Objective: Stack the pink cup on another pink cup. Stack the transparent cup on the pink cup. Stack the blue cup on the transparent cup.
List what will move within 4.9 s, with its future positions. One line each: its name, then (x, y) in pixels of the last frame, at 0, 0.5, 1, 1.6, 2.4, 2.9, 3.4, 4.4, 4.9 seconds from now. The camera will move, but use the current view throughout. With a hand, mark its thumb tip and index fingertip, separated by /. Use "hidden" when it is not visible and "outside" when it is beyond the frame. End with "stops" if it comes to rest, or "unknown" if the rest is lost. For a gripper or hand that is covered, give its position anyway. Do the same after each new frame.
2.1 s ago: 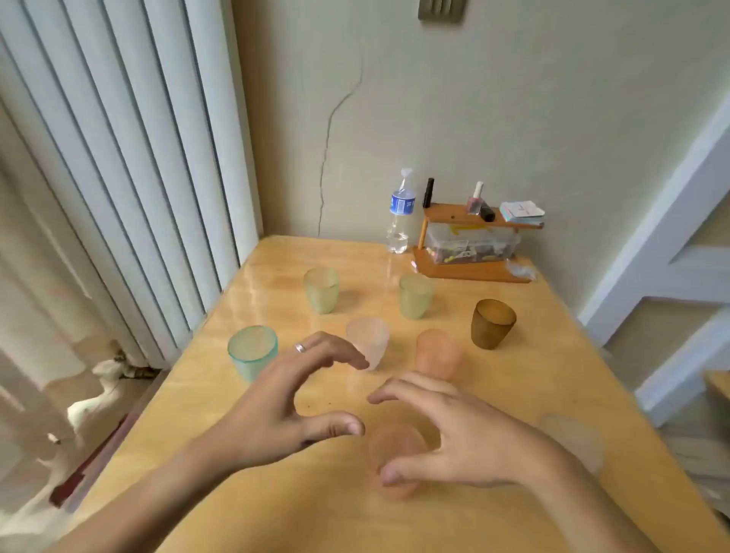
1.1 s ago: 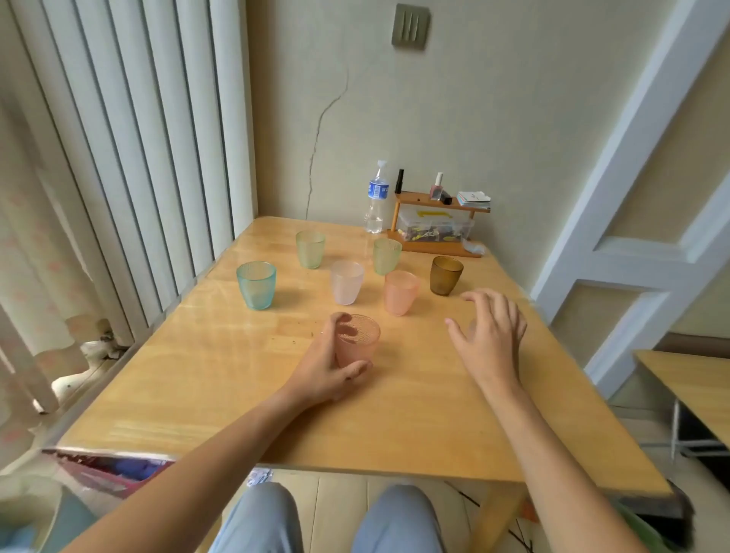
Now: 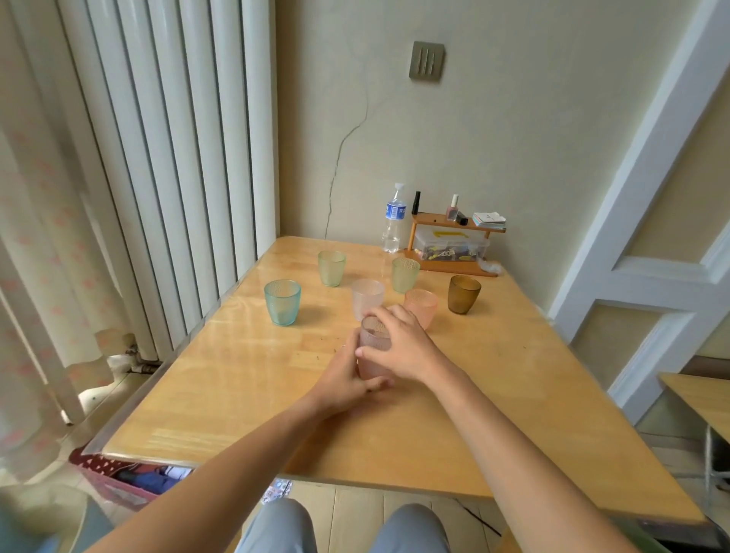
pink cup: (374, 367) (370, 352) (369, 344) (369, 349) (367, 349) (363, 348) (364, 350) (364, 344) (363, 344)
transparent cup: (374, 340) (372, 322) (372, 319) (371, 321) (368, 332) (364, 332) (367, 333) (366, 329) (366, 327)
pink cup: (421, 307) (421, 307) (417, 308) (400, 269) (373, 308) (372, 308) (374, 308) (365, 314) (367, 315)
blue cup: (282, 302) (282, 302) (282, 302) (282, 302) (282, 302) (285, 299) (354, 246) (359, 284) (363, 284)
left hand: (394, 380)/(375, 333) (383, 350)/(370, 312) (385, 346)/(368, 314) (381, 338)/(372, 306) (339, 325)/(345, 297) (300, 308)/(265, 280) (371, 255)/(342, 223) (375, 292)/(360, 271) (374, 288)/(366, 269)
right hand: (358, 353)/(364, 319) (357, 329)/(363, 297) (400, 305)/(429, 286) (388, 274)/(407, 244) (358, 320)/(371, 281) (354, 319)/(378, 286) (353, 319)/(386, 281) (394, 301)/(387, 300) (364, 287)/(372, 289)

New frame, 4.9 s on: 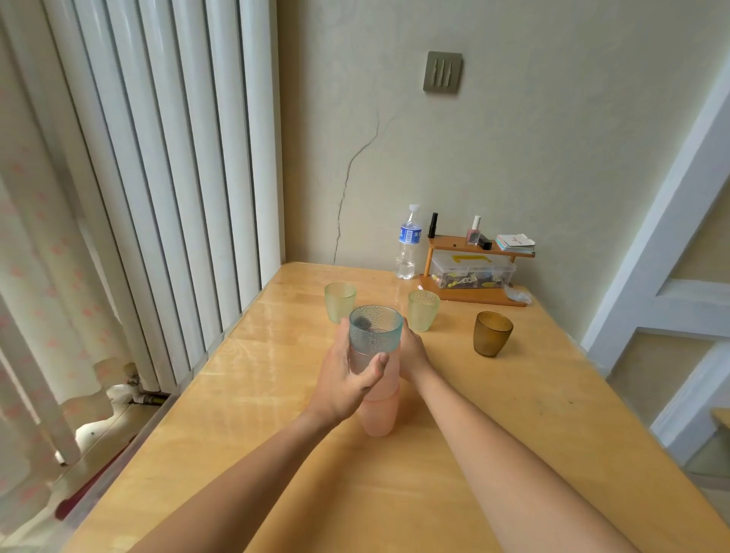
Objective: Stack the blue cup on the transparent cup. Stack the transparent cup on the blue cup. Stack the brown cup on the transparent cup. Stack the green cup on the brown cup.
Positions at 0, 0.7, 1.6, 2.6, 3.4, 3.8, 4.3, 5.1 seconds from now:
pink cup: (378, 418) (380, 421) (364, 397) (376, 389) stops
transparent cup: (380, 396) (385, 400) (366, 372) (379, 366) stops
pink cup: (381, 375) (387, 377) (369, 350) (380, 344) stops
blue cup: (375, 335) (392, 344) (371, 327) (385, 320) (388, 323) (387, 323) stops
transparent cup: hidden (424, 281) (373, 298) (386, 292) (385, 299) stops
brown cup: (492, 334) (492, 334) (492, 334) (486, 330) (390, 263) (389, 272) stops
left hand: (390, 347)/(379, 318) (405, 361)/(392, 330) (392, 385)/(369, 341) (407, 372)/(384, 329) (406, 301)/(383, 270) (404, 300)/(386, 269) (340, 267)/(339, 264) (356, 308)/(332, 287)
right hand: (377, 334)/(387, 332) (407, 272)/(424, 250) (417, 314)/(433, 298) (471, 328)/(503, 317) (378, 269)/(396, 230) (373, 278)/(395, 243) (419, 281)/(431, 273) (410, 307)/(425, 290)

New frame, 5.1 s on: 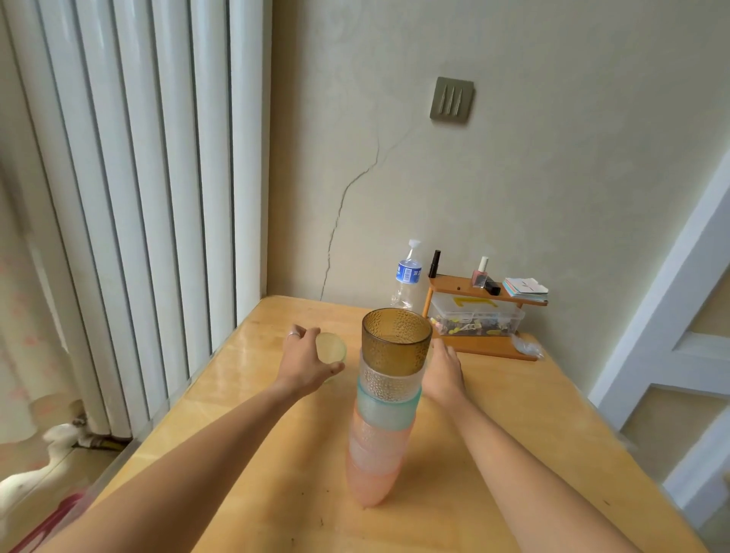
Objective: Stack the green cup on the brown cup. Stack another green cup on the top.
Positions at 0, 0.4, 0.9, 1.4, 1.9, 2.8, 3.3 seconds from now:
green cup: (427, 364) (425, 355) (417, 262) (395, 316) (401, 316) stops
green cup: (328, 355) (330, 404) (328, 412) (326, 414) (320, 313) (411, 289) (403, 289)
left hand: (345, 366)/(316, 335) (350, 413)/(323, 383) (349, 420)/(317, 393) (346, 432)/(309, 391) (348, 305)/(306, 280) (438, 297)/(398, 257) (431, 323)/(389, 275)
right hand: (409, 367)/(427, 345) (405, 352)/(411, 334) (399, 249)/(419, 221) (374, 329)/(394, 280) (363, 363)/(421, 298) (363, 363)/(409, 333) (364, 380)/(404, 336)

